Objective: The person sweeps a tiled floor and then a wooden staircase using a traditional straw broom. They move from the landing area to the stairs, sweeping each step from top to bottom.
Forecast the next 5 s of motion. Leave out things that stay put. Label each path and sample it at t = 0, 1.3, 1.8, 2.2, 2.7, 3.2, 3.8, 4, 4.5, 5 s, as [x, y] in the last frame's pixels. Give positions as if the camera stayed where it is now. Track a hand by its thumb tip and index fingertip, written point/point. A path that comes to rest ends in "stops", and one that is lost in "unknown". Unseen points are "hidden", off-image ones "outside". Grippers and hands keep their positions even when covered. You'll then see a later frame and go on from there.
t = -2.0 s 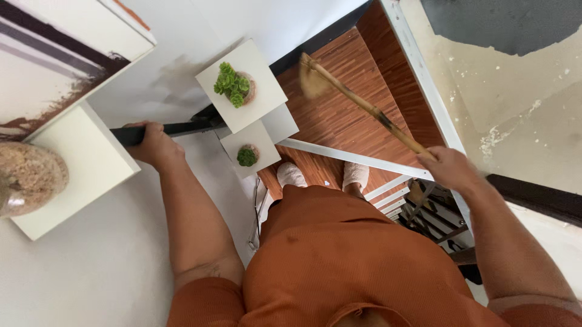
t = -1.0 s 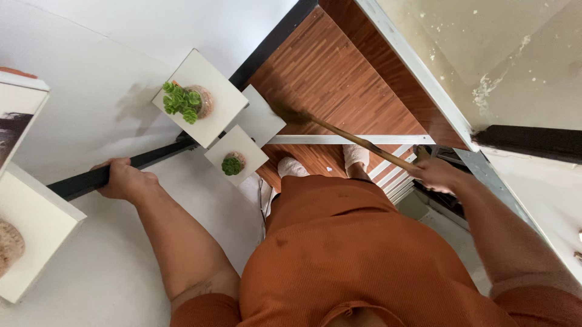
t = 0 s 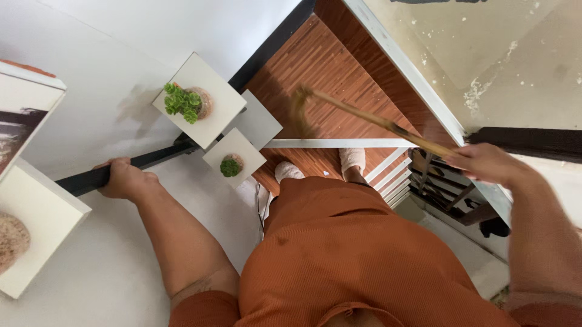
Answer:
straw broom with bamboo handle: [368, 116] [419, 110] [427, 97] [358, 87] [341, 90] [395, 112] [393, 106] [366, 89] [406, 121] [351, 134]
left hand: [120, 162]/[109, 164] [288, 131]/[283, 126] [279, 146]/[274, 141] [278, 151]/[273, 146] [273, 152]/[269, 150] [272, 149]/[270, 146] [286, 146]/[283, 143] [289, 148]/[285, 145] [289, 151]/[285, 149] [282, 154]/[278, 151]
right hand: [448, 159]/[449, 164] [490, 162]/[490, 156] [496, 146]/[493, 139] [429, 126]/[402, 109] [416, 142]/[398, 126] [473, 159]/[438, 123] [463, 144]/[435, 120] [438, 131]/[413, 109] [488, 175]/[458, 145] [427, 161]/[401, 144]

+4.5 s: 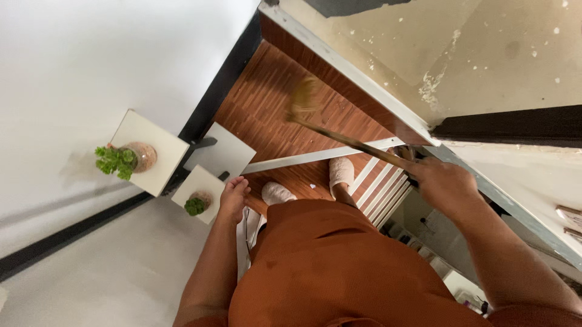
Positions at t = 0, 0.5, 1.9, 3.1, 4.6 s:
straw broom with bamboo handle: [338, 137] [296, 155] [303, 140] [273, 138] [413, 147]
left hand: [246, 180]/[244, 178] [240, 184]/[238, 181] [232, 217]/[228, 215] [236, 206]/[234, 204] [316, 168]/[311, 163]
right hand: [424, 178]/[391, 153] [374, 170]/[346, 157] [385, 146]/[373, 138] [344, 158]/[336, 147] [472, 228]/[467, 209]

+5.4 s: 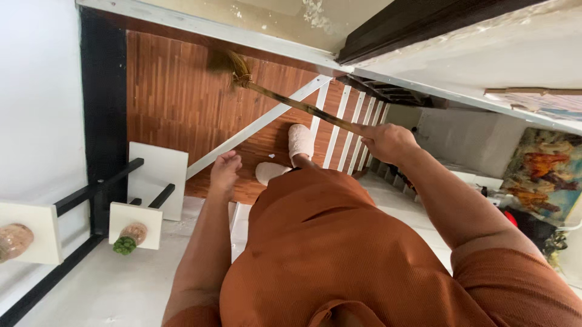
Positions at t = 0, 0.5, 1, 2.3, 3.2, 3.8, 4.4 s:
straw broom with bamboo handle: [293, 104] [252, 121] [229, 123] [296, 115] [336, 134] [325, 160] [285, 161]
left hand: [238, 157]/[234, 153] [209, 186]/[206, 183] [214, 165]/[213, 163] [318, 117]/[296, 103] [270, 188]/[265, 182] [271, 189]/[266, 183] [266, 207]/[262, 202]
right hand: [364, 141]/[355, 126] [318, 150]/[310, 134] [285, 120]/[282, 114] [354, 172]/[344, 171] [342, 128]/[343, 129] [336, 145]/[338, 149] [295, 164]/[298, 164]

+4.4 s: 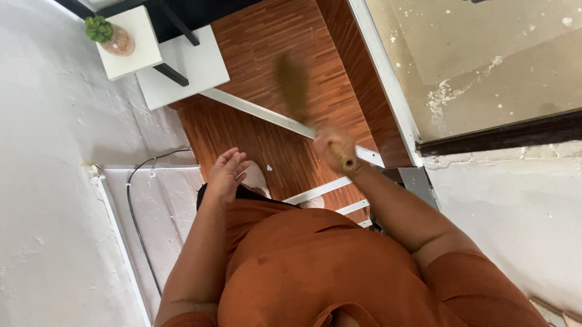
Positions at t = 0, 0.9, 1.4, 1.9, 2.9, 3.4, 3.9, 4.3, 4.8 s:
straw broom with bamboo handle: [314, 125] [414, 173] [419, 174] [345, 186] [344, 59] [284, 96] [295, 85] [287, 40] [239, 79]
left hand: [237, 154]/[237, 150] [264, 140]/[265, 137] [276, 136]/[279, 133] [224, 151]/[227, 147] [225, 185]/[226, 182] [222, 205]/[223, 201] [208, 199]/[209, 194] [204, 198]/[206, 194] [202, 194]/[205, 191]
right hand: [318, 139]/[319, 145] [440, 174]/[436, 195] [438, 183]/[438, 201] [361, 173]/[361, 184] [341, 64]/[347, 77] [307, 81]/[310, 95] [317, 71]/[327, 87] [300, 11]/[309, 24] [252, 52]/[259, 64]

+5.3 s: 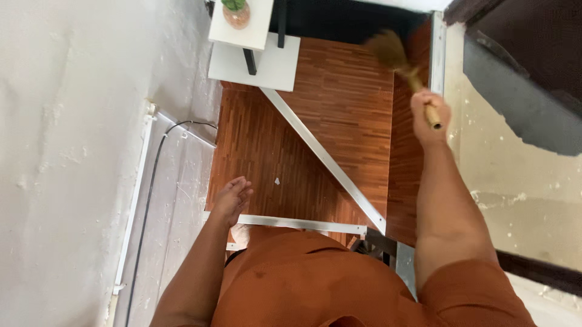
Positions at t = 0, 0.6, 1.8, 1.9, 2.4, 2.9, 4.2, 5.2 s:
straw broom with bamboo handle: [414, 82] [421, 170] [420, 105] [422, 83] [375, 47] [287, 165] [251, 140] [257, 146]
left hand: [243, 181]/[245, 179] [267, 170]/[269, 169] [243, 170]/[245, 171] [243, 175]/[244, 173] [233, 192]/[234, 189] [264, 182]/[269, 183] [202, 179]/[207, 171] [214, 182]/[217, 175]
right hand: [417, 95]/[415, 104] [469, 142]/[460, 154] [469, 102]/[465, 112] [449, 74]/[448, 81] [440, 63]/[408, 62] [327, 208]/[323, 206] [318, 187]/[298, 153] [320, 181]/[305, 155]

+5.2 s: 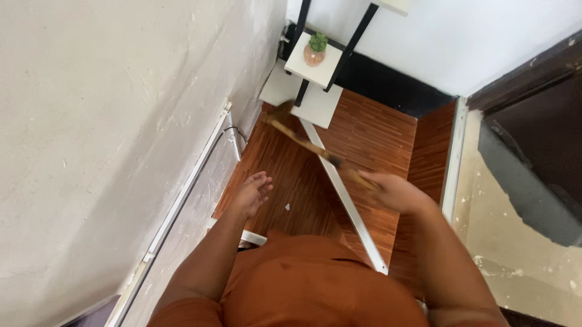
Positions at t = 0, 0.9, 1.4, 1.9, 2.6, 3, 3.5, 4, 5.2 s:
straw broom with bamboo handle: [320, 153] [363, 194] [369, 189] [402, 167] [378, 163] [458, 157] [454, 186] [442, 273] [426, 290]
left hand: [264, 177]/[266, 173] [287, 167]/[289, 165] [291, 167]/[293, 166] [291, 166]/[293, 165] [290, 165]/[292, 163] [309, 168]/[311, 167] [324, 173]/[325, 172] [346, 186]/[347, 188] [314, 177]/[315, 178]
right hand: [370, 195]/[359, 171] [409, 260]/[403, 239] [397, 247]/[392, 238] [417, 232]/[418, 224] [422, 219]/[414, 205] [460, 209]/[467, 198] [469, 235]/[466, 231] outside outside

